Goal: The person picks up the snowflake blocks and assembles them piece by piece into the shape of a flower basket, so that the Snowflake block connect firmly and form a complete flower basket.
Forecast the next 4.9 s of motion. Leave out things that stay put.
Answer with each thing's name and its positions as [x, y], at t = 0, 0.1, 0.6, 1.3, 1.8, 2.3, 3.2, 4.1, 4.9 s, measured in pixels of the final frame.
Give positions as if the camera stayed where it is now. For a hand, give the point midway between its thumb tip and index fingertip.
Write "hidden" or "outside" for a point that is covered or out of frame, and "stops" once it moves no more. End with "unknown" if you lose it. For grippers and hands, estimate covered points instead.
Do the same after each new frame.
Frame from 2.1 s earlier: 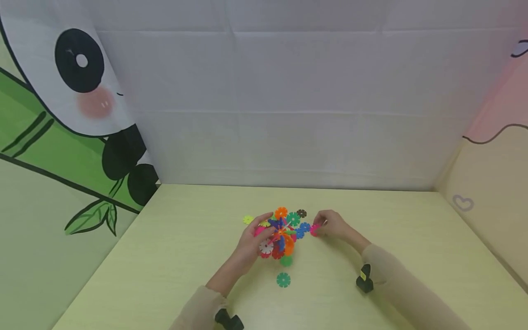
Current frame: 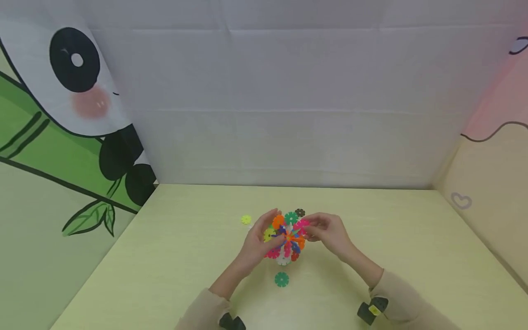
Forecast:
multicolored snowflake block basket: [286, 238] [286, 239] [277, 240] [274, 238] [277, 231] [280, 233] [280, 235] [283, 246] [271, 245]
pink snowflake block: [302, 225] [301, 226] [290, 225] [285, 223] [287, 214] [292, 217] [289, 217] [283, 227] [268, 225]
blue snowflake block: [303, 226] [303, 226] [303, 226] [305, 226] [305, 223] [302, 227] [298, 224] [293, 230] [284, 223]
left hand: [274, 221] [275, 224] [267, 225] [261, 223] [263, 217] [268, 220] [270, 221] [273, 230] [261, 233]

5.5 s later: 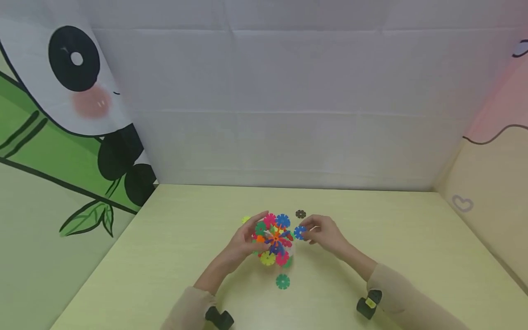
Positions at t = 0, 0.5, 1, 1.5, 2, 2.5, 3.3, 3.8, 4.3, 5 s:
multicolored snowflake block basket: [274, 241] [280, 240] [281, 241] [282, 242] [284, 240] [280, 248] [260, 239] [268, 238] [283, 240] [285, 243]
pink snowflake block: [270, 220] [275, 220] [276, 222] [276, 222] [279, 222] [271, 236] [248, 226] [255, 225] [269, 226] [273, 230]
blue snowflake block: [283, 220] [287, 220] [288, 222] [288, 221] [290, 220] [281, 231] [259, 219] [265, 219] [279, 220] [284, 224]
blue snowflake block: [300, 233] [301, 230] [299, 230] [299, 229] [299, 226] [291, 233] [270, 221] [277, 220] [292, 222] [294, 224]
light green snowflake block: hidden hidden hidden hidden hidden hidden [289, 236] [299, 237] [306, 232] [305, 233]
left hand: [263, 227] [267, 228] [269, 227] [271, 230] [273, 228] [273, 236] [250, 225] [257, 225] [272, 227] [275, 229]
right hand: [293, 231] [295, 229] [293, 228] [292, 227] [293, 224] [285, 229] [280, 236] [290, 235] [297, 230] [297, 230]

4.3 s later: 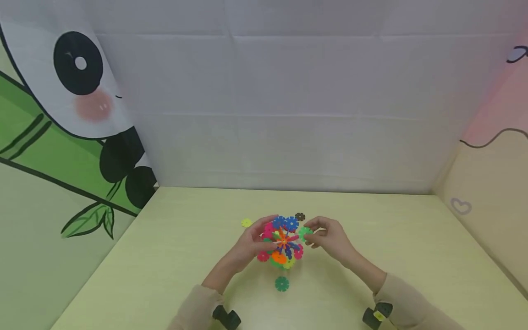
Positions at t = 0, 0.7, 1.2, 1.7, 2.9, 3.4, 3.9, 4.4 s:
multicolored snowflake block basket: [282, 242] [285, 245] [285, 245] [286, 248] [259, 241] [272, 240] [279, 244] [281, 244]
blue snowflake block: [279, 222] [283, 226] [281, 227] [279, 233] [248, 226] [262, 225] [271, 229] [272, 232]
blue snowflake block: [291, 224] [294, 226] [293, 225] [290, 228] [259, 223] [271, 220] [278, 224] [279, 225]
light green snowflake block: [305, 234] [305, 235] [301, 235] [300, 234] [272, 226] [285, 223] [291, 226] [291, 225]
light green snowflake block: hidden hidden hidden hidden [289, 263] [299, 237] stops
left hand: [272, 229] [274, 231] [274, 233] [279, 232] [249, 228] [263, 227] [268, 231] [269, 233]
right hand: [297, 232] [296, 232] [294, 232] [293, 231] [281, 261] [291, 233] stops

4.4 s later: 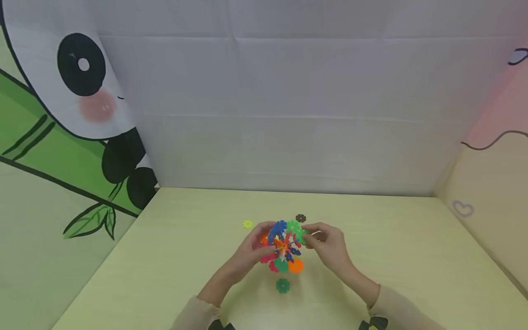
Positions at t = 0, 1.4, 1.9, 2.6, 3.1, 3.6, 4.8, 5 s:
multicolored snowflake block basket: [283, 246] [256, 232] [263, 236] [280, 237] [283, 238] [282, 239] [306, 231] [319, 230]
blue snowflake block: [273, 234] [247, 221] [253, 223] [269, 228] [272, 229] [272, 231] hidden hidden
blue snowflake block: [280, 226] [252, 214] [258, 217] [274, 220] [276, 221] [276, 223] [294, 217] [307, 217]
light green snowflake block: [293, 226] [264, 213] [270, 215] [285, 216] [287, 217] [287, 218] [305, 214] [318, 213]
light green snowflake block: [300, 236] [273, 222] [279, 224] [296, 224] [299, 225] [297, 226] [315, 217] [328, 217]
teal green snowflake block: [283, 285] [281, 285] [291, 284] [305, 239] [303, 237] [299, 237] [321, 228] [334, 227]
left hand: [270, 234] [246, 224] [252, 227] [268, 231] [272, 232] [271, 236] [291, 227] [304, 225]
right hand: [295, 233] [272, 283] [283, 279] [298, 236] [298, 237] [293, 237] [306, 229] [318, 227]

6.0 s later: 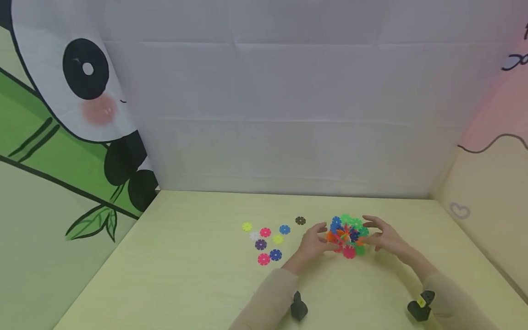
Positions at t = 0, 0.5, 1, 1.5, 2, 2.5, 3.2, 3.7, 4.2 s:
pink snowflake block: [263, 259] [263, 259] [265, 259] [260, 258] [267, 250] [273, 250] [265, 246] [258, 247] [262, 246]
dark blue snowflake block: [276, 255] [276, 255] [276, 255] [275, 254] [280, 250] [282, 243] [270, 236] [263, 238] [268, 236]
left hand: [324, 233] [269, 246] [259, 258] [254, 255] [260, 247] [268, 244] [257, 240] [249, 241] [254, 241]
right hand: [353, 226] [329, 239] [297, 248] [269, 252] [274, 247] [277, 243] [276, 234] [270, 238] [275, 234]

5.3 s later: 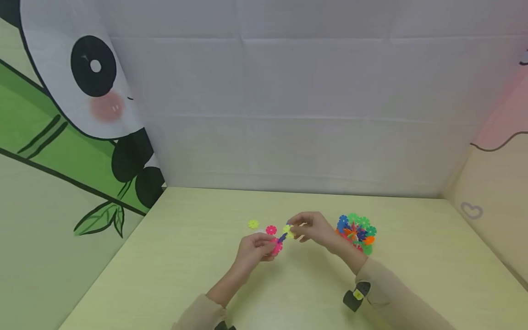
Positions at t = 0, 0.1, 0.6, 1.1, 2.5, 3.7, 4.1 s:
pink snowflake block: [276, 247] [270, 246] [267, 244] [271, 244] [274, 251] [273, 267] [259, 261]
dark blue snowflake block: [282, 237] [275, 236] [271, 234] [275, 234] [280, 241] [277, 255] [262, 249]
yellow snowflake block: [289, 231] [282, 228] [276, 227] [281, 226] [286, 232] [283, 246] [267, 240]
blue snowflake block: [289, 226] [289, 226] [289, 226] [293, 226] [298, 231] [292, 243] [275, 236]
left hand: [268, 241] [263, 239] [257, 239] [262, 238] [267, 245] [275, 241] [259, 236]
right hand: [283, 225] [283, 220] [282, 221] [285, 227] [292, 231] [284, 244] [283, 226]

